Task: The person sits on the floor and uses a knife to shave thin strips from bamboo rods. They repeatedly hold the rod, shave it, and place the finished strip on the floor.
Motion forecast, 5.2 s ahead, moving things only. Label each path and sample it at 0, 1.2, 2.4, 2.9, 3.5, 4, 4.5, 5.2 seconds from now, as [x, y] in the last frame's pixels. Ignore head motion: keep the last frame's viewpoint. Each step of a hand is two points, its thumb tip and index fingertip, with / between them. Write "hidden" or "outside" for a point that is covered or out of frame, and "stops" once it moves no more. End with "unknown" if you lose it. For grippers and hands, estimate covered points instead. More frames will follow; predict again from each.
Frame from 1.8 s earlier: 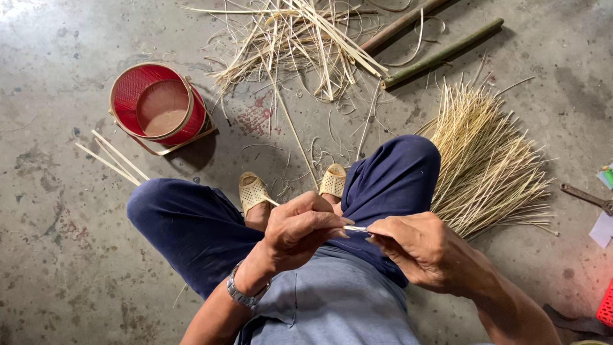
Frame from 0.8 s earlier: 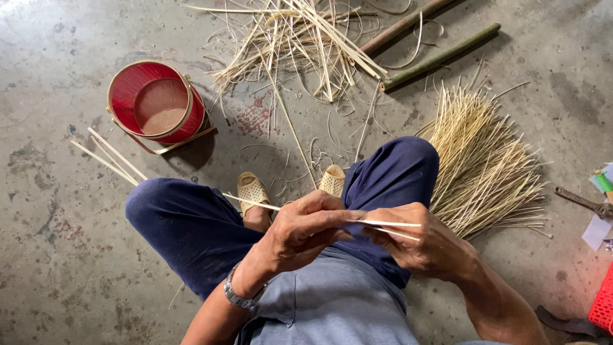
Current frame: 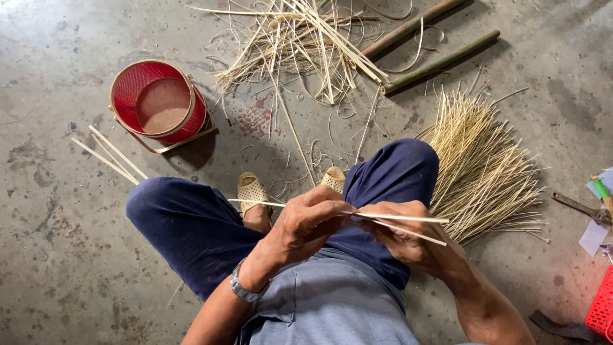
knife with dark blade and wooden handle: [358, 217] [358, 213] [367, 209] [346, 212] [357, 203] [363, 199] [342, 204] [342, 201]
thin pale bamboo strip: [343, 212] [361, 214] [410, 207] [406, 204] [418, 194] [419, 190] [428, 187] [440, 176]
left hand: [345, 225]/[349, 210] [336, 219]/[337, 212] [325, 223]/[329, 205] [335, 224]/[337, 210] [326, 217]/[325, 208] [321, 214]/[320, 198] [335, 212]/[332, 204] [336, 211]/[333, 203]
right hand: [370, 229]/[361, 216] [365, 226]/[359, 222] [366, 225]/[362, 219] [352, 228]/[351, 225] [359, 220]/[353, 217] [362, 214]/[360, 213] [346, 215]/[349, 221] [345, 214]/[348, 218]

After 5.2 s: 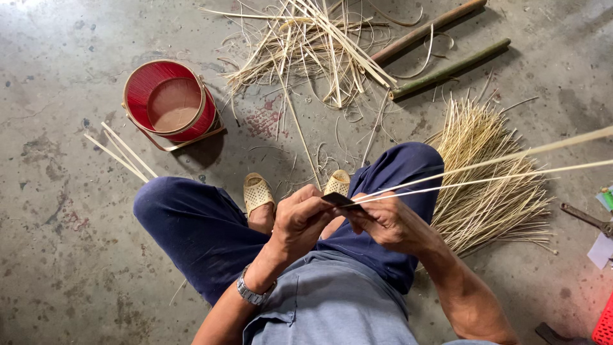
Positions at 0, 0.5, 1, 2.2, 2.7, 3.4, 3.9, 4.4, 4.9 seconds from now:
knife with dark blade and wooden handle: [347, 203] [355, 200] [357, 198] [406, 237] [374, 203] [414, 226] [441, 244] [451, 247] [466, 245]
thin pale bamboo strip: [445, 180] [460, 170] [459, 174] [386, 77] [342, 152] [330, 158] [324, 159] [326, 165] [386, 194]
left hand: [340, 212]/[337, 205] [326, 216]/[322, 208] [322, 217]/[321, 209] [357, 142]/[361, 147] [338, 118]/[343, 119] [268, 83]/[281, 81] [241, 76]/[246, 67] [207, 65]/[211, 54] [186, 53]/[193, 49]
right hand: [350, 216]/[352, 220] [357, 213]/[354, 216] [357, 213]/[358, 215] [337, 264]/[335, 261] [356, 194]/[350, 188] [396, 235]/[399, 237] [422, 251]/[427, 251] [434, 254]/[435, 252] [454, 246]/[457, 244]

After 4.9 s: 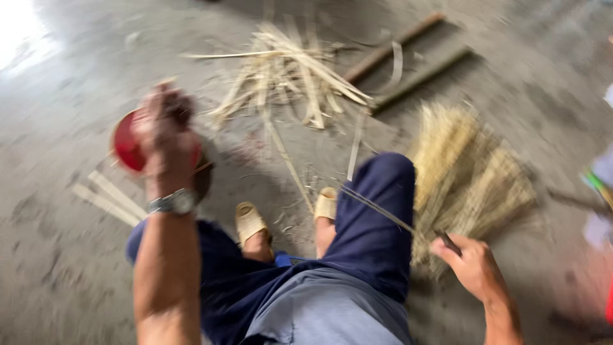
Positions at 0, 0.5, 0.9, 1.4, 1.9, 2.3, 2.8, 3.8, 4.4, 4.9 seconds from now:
knife with dark blade and wooden handle: [450, 244] [474, 233] [445, 241] [449, 232] [343, 204] [332, 196] [334, 197] [358, 200] [326, 218] [398, 212]
thin pale bamboo strip: [369, 203] [516, 156] [481, 192] hidden hidden hidden hidden hidden hidden hidden
thin pale bamboo strip: [286, 159] [286, 159] [286, 159] [286, 159] [286, 159] [286, 159] [258, 156] [393, 119] [267, 137] [299, 220]
left hand: [156, 93]/[163, 88] [204, 130]/[213, 131] [245, 168]/[249, 168] [271, 191]/[273, 192] [292, 207]/[287, 212] [289, 213]/[282, 216] [282, 211]/[277, 216] [310, 241]/[306, 226] [271, 152]/[268, 132] [339, 229]/[336, 212]
right hand: [439, 246]/[442, 244] [458, 230]/[458, 230] [429, 230]/[429, 238] [458, 200]/[443, 197] [335, 182]/[323, 186] [321, 191]/[310, 193] [321, 195]/[310, 196] [342, 177]/[335, 174] [308, 193]/[303, 178] [387, 221]/[374, 213]

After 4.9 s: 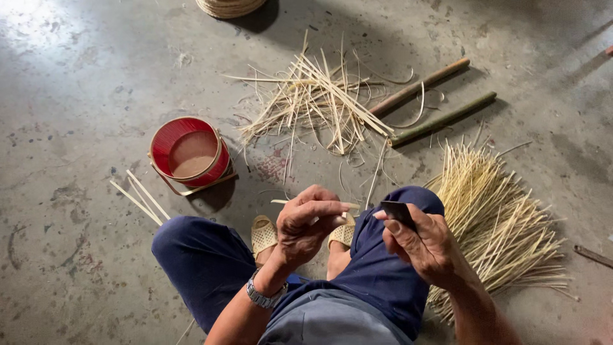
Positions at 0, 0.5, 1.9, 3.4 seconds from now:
knife with dark blade and wooden handle: [403, 218] [374, 256] [374, 289] [367, 239]
thin pale bamboo strip: [314, 208] [330, 222] [321, 226] [334, 241]
left hand: [348, 225]/[347, 208] [360, 259]/[364, 238] [364, 278]/[366, 259] [355, 249]/[361, 226]
right hand: [392, 225]/[382, 218] [380, 264]/[370, 250] [384, 293]/[371, 268] [371, 258]/[365, 246]

